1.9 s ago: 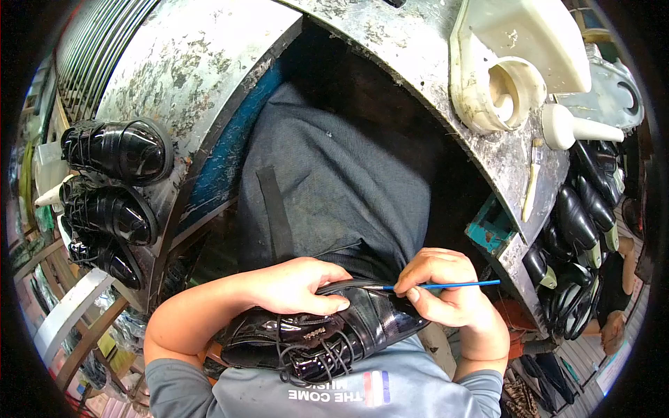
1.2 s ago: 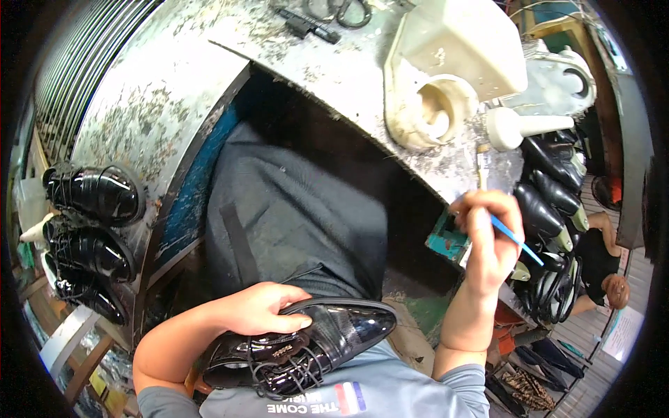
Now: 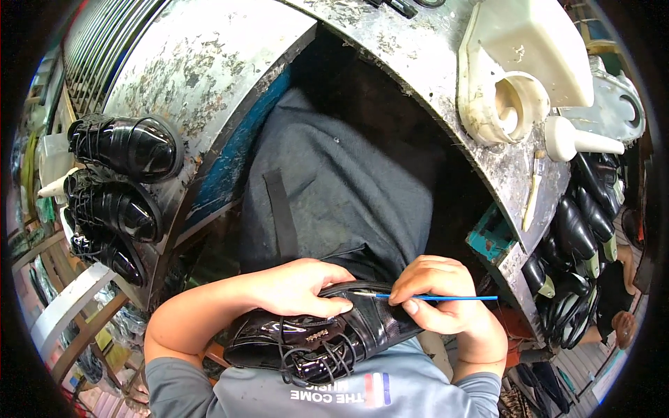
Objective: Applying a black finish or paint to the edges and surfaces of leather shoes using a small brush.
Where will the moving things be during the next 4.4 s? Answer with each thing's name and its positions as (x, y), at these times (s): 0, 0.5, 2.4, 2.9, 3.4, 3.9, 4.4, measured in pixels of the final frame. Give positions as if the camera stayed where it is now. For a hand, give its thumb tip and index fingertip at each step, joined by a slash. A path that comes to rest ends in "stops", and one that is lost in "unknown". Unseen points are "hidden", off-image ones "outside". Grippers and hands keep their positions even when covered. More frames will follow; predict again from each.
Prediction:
small blue-handled brush: (429, 298) (414, 297) (475, 194) (385, 204) (367, 239) (375, 229) (358, 235)
glossy black lace-up shoe: (324, 334) (325, 335) (359, 272) (295, 243) (293, 252) (299, 254) (292, 254)
left hand: (348, 312)/(352, 292) (348, 313)/(350, 289) (348, 238)/(369, 235) (246, 210)/(316, 193) (237, 232)/(309, 214) (245, 234)/(301, 189) (306, 211)/(273, 119)
right hand: (403, 306)/(398, 298) (391, 304)/(384, 298) (466, 183)/(449, 161) (362, 202)/(342, 153) (323, 235)/(317, 200) (325, 231)/(319, 204) (320, 231)/(315, 197)

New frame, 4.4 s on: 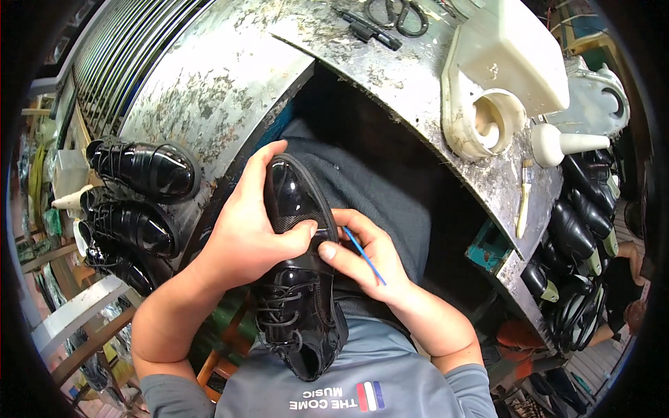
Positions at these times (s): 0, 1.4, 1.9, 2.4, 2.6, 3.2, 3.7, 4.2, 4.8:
small blue-handled brush: (359, 249) (357, 271) (355, 268) (364, 265) (366, 267) (368, 264) (511, 259) (530, 184) (416, 299)
left hand: (311, 228)/(281, 149) (301, 229)/(268, 140) (291, 238)/(260, 152) (305, 240)/(268, 143) (309, 250)/(269, 144) (312, 239)/(283, 132) (310, 239)/(286, 136) (310, 241)/(283, 138) (309, 237)/(279, 143)
right hand: (324, 246)/(319, 217) (329, 276)/(316, 240) (314, 273)/(309, 254) (322, 272)/(319, 256) (323, 271)/(320, 253) (332, 264)/(328, 243) (509, 251)/(495, 226) (522, 169)/(515, 160) (400, 286)/(400, 278)

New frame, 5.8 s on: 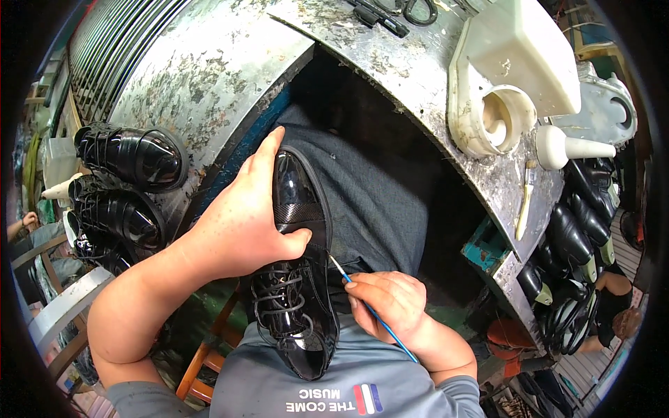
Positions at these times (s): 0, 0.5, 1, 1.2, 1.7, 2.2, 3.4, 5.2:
small blue-handled brush: (371, 310) (372, 314) (372, 273) (363, 276) (415, 275) (469, 257) (420, 266) (445, 271)
glossy black lace-up shoe: (296, 263) (296, 264) (289, 265) (286, 261) (287, 225) (249, 250) hidden hidden
glossy black lace-up shoe: (131, 156) (131, 156) (131, 156) (131, 156) (131, 156) (131, 156) (131, 156) (324, 315)
left hand: (300, 233)/(272, 132) (302, 235)/(272, 135) (296, 237)/(262, 129) (298, 231)/(259, 130) (212, 138)/(221, 132) (138, 303)/(168, 268) unknown
right hand: (356, 293)/(353, 285) (355, 294)/(353, 288) (342, 274)/(343, 249) (325, 277)/(322, 249) (399, 307)/(400, 227) (490, 246)/(456, 201) (411, 275)/(393, 230) (423, 280)/(434, 243)

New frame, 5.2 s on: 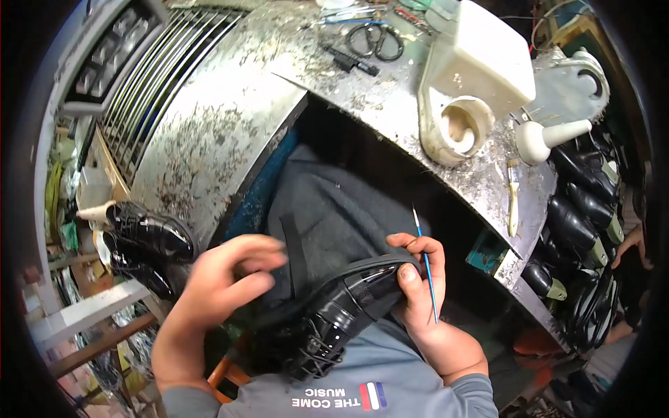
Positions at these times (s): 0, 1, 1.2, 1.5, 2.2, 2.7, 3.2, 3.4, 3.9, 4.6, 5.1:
small blue-handled brush: (426, 263) (441, 273) (510, 257) (514, 171) (448, 237) (402, 281) (397, 284) (397, 284) (398, 287) (446, 240) (511, 171)
glossy black lace-up shoe: (332, 319) (330, 338) (327, 331) (325, 334) (330, 344) (328, 348) (328, 348) (328, 348) (328, 349) (310, 332) (319, 328)
left hand: (269, 293)/(277, 264) (348, 308)/(352, 320) (344, 299)/(348, 312) (340, 303)/(344, 314) (342, 313)/(352, 316) (343, 315)/(353, 319) (344, 317)/(353, 318) (345, 316)/(353, 319) (345, 316)/(351, 320) (335, 301)/(346, 303) (343, 303)/(350, 308)
right hand: (405, 270)/(416, 242) (428, 272)/(428, 240) (501, 236)/(482, 213) (498, 162)/(495, 155) (441, 240)/(432, 234) (381, 292)/(376, 287) (375, 295)/(369, 289) (374, 295)/(369, 290) (376, 296)/(372, 292) (426, 243)/(420, 231) (495, 163)/(496, 156)

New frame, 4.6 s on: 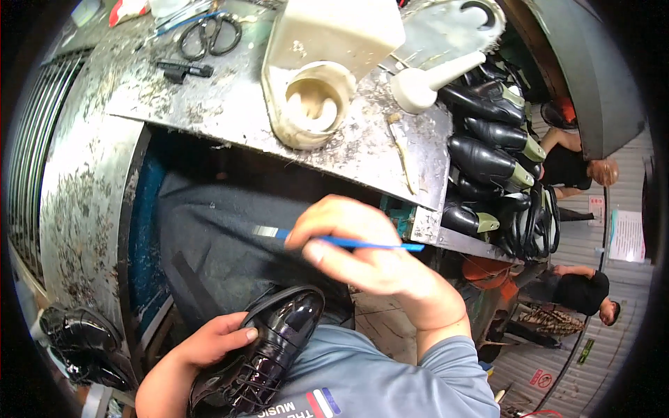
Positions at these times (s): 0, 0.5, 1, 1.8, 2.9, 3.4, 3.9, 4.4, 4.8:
small blue-handled brush: (338, 241) (400, 134) (376, 192) (316, 292) (330, 303) (334, 268) (402, 206) (419, 125) (337, 266)
left hand: (258, 330)/(272, 325) (266, 328)/(278, 327) (274, 329)/(281, 333) (276, 329)/(285, 332) (275, 330)/(283, 333) (269, 331)/(282, 326) (268, 321)/(282, 327) (270, 323)/(284, 323) (275, 325)/(285, 325)
right hand: (314, 253)/(303, 242) (376, 129)/(376, 121) (359, 195)/(354, 187) (295, 309)/(289, 304) (306, 313)/(294, 309) (311, 284)/(301, 274) (395, 195)/(380, 161) (394, 118)/(385, 107) (321, 275)/(314, 274)

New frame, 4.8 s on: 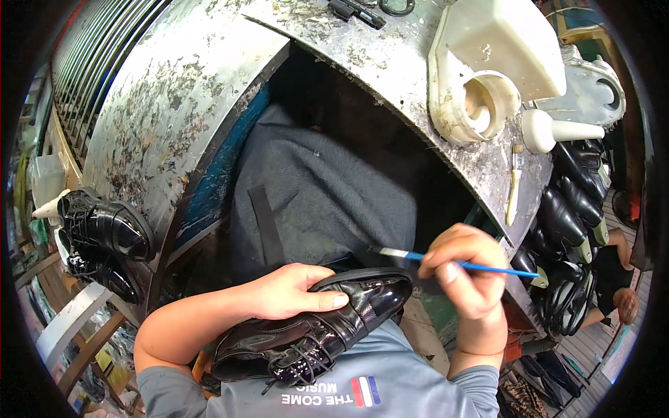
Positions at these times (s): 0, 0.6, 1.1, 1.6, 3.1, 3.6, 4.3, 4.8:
small blue-handled brush: (457, 263) (421, 283) (414, 292) (433, 290) (361, 237) (374, 234) (435, 222) (521, 165)
glossy black lace-up shoe: (314, 329) (310, 331) (310, 331) (309, 332) (287, 269) stops
left hand: (347, 298)/(347, 300) (348, 300)/(349, 301) (347, 301)/(347, 300) (344, 301)/(347, 301) (305, 264)/(286, 184) (316, 237)/(286, 178) (309, 233)/(278, 174) (309, 231)/(282, 174)
right hand: (437, 266)/(431, 262) (390, 291)/(385, 286) (383, 295)/(379, 290) (400, 293)/(395, 292) (317, 251)/(323, 217) (347, 233)/(334, 216) (422, 217)/(403, 190) (512, 149)/(506, 139)

